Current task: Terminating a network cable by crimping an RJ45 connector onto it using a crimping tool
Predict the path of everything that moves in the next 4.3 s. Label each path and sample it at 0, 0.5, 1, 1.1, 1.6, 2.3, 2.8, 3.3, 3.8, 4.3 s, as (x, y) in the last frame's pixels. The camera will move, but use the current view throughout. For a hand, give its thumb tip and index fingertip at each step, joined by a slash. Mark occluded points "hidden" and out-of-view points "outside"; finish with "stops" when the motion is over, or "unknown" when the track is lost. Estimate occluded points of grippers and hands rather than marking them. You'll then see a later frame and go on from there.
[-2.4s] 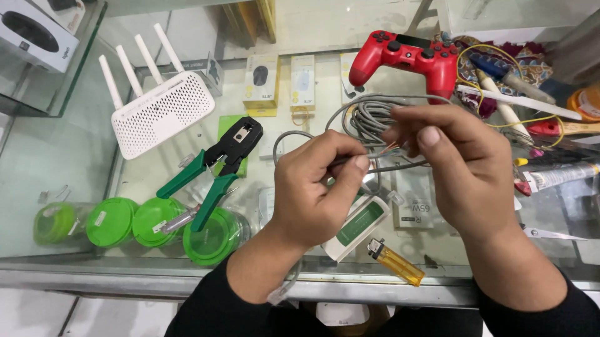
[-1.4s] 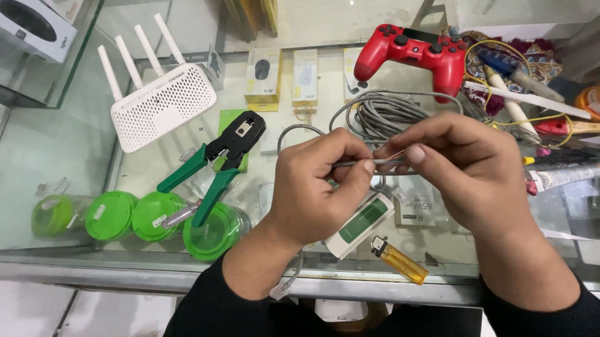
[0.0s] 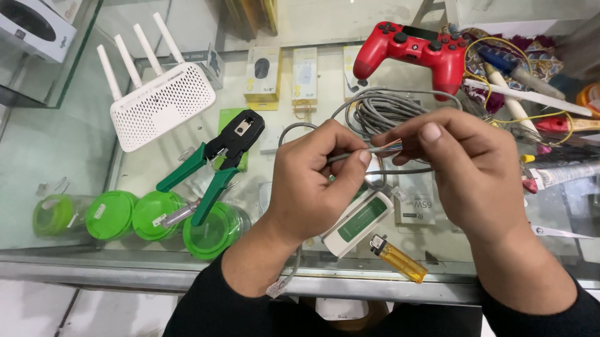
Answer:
grey network cable: (386, 116) (389, 116) (388, 116) (388, 117) (388, 118) (381, 116) (397, 132) (387, 153) (415, 115) (393, 107)
left hand: (362, 153)/(358, 163) (367, 158)/(365, 165) (370, 161)/(369, 169) (373, 165)/(366, 174) (373, 163)/(366, 174) (358, 153)/(352, 163) (322, 118)/(320, 118) (317, 129)/(314, 135) (341, 127)/(341, 118) (362, 148)/(366, 140)
right hand: (423, 126)/(395, 136) (402, 142)/(399, 165) (404, 146)/(414, 172) (402, 148)/(410, 171) (405, 143)/(415, 167) (403, 151)/(401, 122) (486, 138)/(477, 128) (477, 260)/(473, 251) (348, 150)/(357, 116) (364, 162)/(363, 179)

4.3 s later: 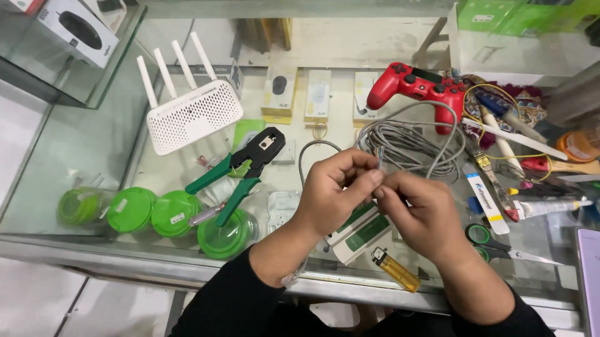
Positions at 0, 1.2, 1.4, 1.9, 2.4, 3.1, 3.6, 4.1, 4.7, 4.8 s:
grey network cable: (405, 146) (399, 139) (399, 139) (398, 140) (400, 138) (400, 140) (400, 141) (400, 153) (400, 165) (400, 164)
left hand: (378, 177)/(381, 170) (375, 178)/(378, 181) (375, 174)/(377, 180) (375, 179)/(382, 183) (376, 179)/(378, 187) (375, 172)/(381, 177) (378, 184)/(376, 183) (363, 171)/(372, 144) (279, 202)/(288, 197) (334, 184)/(342, 172)
right hand: (378, 188)/(375, 201) (373, 198)/(377, 209) (372, 195)/(373, 210) (370, 195)/(372, 212) (370, 198)/(373, 213) (374, 192)/(373, 209) (373, 196)/(376, 213) (384, 182)/(378, 178) (401, 175)/(399, 182) (401, 175)/(398, 185)

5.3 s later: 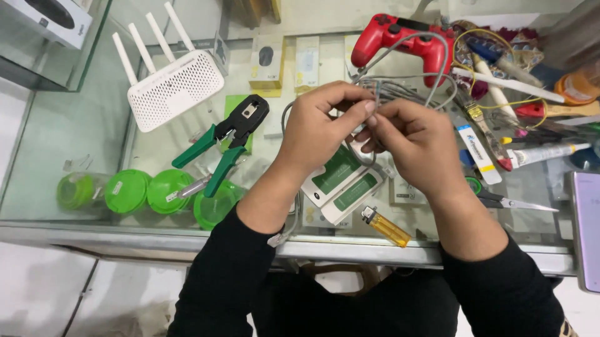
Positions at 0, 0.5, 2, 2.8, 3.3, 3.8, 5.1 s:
grey network cable: (397, 92) (411, 99) (393, 106) (387, 96) stops
clear RJ45 connector: hidden hidden (306, 94) (338, 107) stops
left hand: (371, 104)/(373, 94) outside (297, 93)/(306, 70) (338, 113)/(338, 98) (340, 113)/(345, 99) stops
right hand: (371, 118)/(368, 120) (372, 121)/(371, 118) (369, 131)/(352, 108) (358, 134)/(346, 130) (359, 135)/(349, 125) (357, 137)/(344, 129) (355, 142)/(341, 135)

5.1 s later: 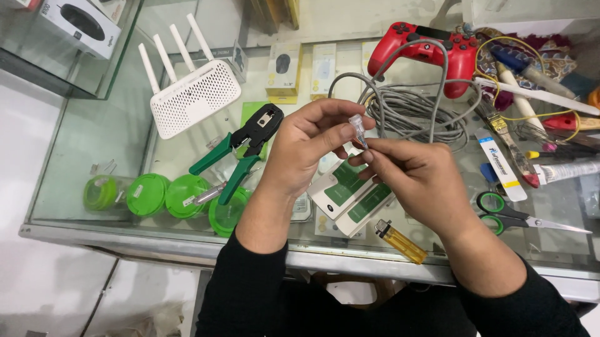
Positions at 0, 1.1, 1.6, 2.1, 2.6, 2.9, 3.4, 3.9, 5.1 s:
grey network cable: (409, 110) (411, 111) (412, 112) (412, 111) (412, 113) (410, 113) (428, 108) (413, 110) (415, 111)
clear RJ45 connector: (356, 124) (356, 123) (359, 127) (363, 128) (364, 128) (371, 125) (387, 118) (376, 123) (378, 127)
left hand: (356, 128)/(360, 111) (351, 122)/(363, 110) (354, 126)/(364, 115) (360, 129)/(365, 118) (365, 135)/(367, 117) (371, 136)/(373, 110) (383, 127)/(398, 100) (376, 130)/(385, 112) (377, 132)/(385, 117)
right hand: (370, 156)/(356, 148) (373, 152)/(356, 145) (375, 151)/(360, 150) (375, 149)/(364, 151) (377, 149)/(365, 148) (377, 152)/(370, 145) (394, 140)/(393, 136) (389, 143)/(385, 133) (391, 142)/(388, 134)

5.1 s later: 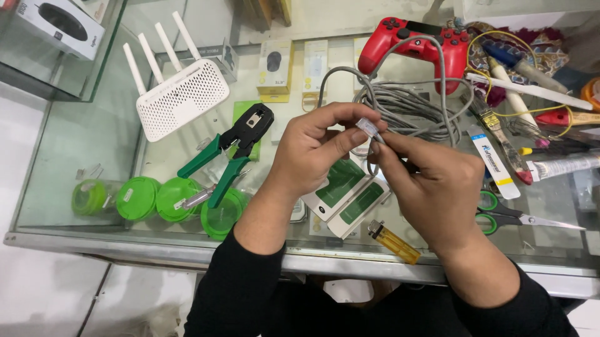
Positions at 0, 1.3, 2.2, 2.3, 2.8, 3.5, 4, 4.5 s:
grey network cable: (405, 110) (410, 113) (410, 104) stops
clear RJ45 connector: (367, 127) (368, 133) (367, 134) (367, 134) (368, 132) (375, 137) stops
left hand: (366, 134)/(374, 117) (367, 135)/(380, 129) (366, 137)/(376, 131) (365, 137)/(376, 131) (366, 135)/(377, 130) (375, 139)/(386, 133) stops
right hand: (381, 143)/(378, 135) (383, 143)/(385, 138) (385, 145)/(386, 142) (383, 145)/(385, 141) (385, 145)/(387, 142) (392, 143)/(392, 142) (395, 146)/(396, 141) (390, 148)/(394, 147)

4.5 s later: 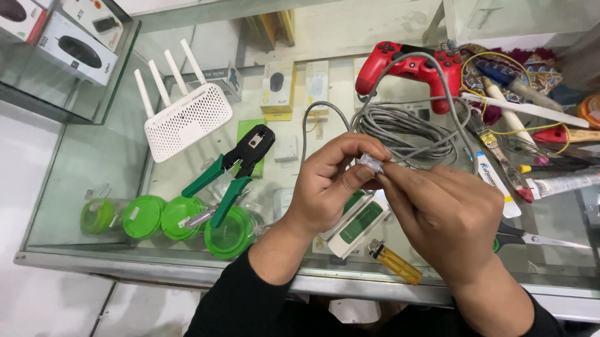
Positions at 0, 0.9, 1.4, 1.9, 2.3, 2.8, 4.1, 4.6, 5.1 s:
grey network cable: (403, 131) (405, 132) (390, 134) (394, 129) (392, 132) (394, 133) (399, 131) (396, 135) (394, 134)
clear RJ45 connector: (370, 163) (305, 149) (331, 160) (352, 152) (352, 156) (354, 155) (359, 156) (361, 177) (360, 184)
left hand: (369, 167)/(378, 159) (307, 154)/(311, 145) (332, 165)/(343, 159) (353, 160)/(358, 145) (353, 164)/(357, 145) (355, 163)/(359, 143) (359, 161)/(370, 151) (356, 182)/(369, 168) (356, 186)/(370, 172)
right hand: (383, 172)/(387, 171) (385, 167)/(387, 161) (381, 172)/(385, 156) (387, 169)/(384, 168) (380, 173)/(373, 165) (379, 174)/(372, 164) (380, 172)/(382, 166) (385, 182)/(390, 181) (391, 184)/(389, 181)

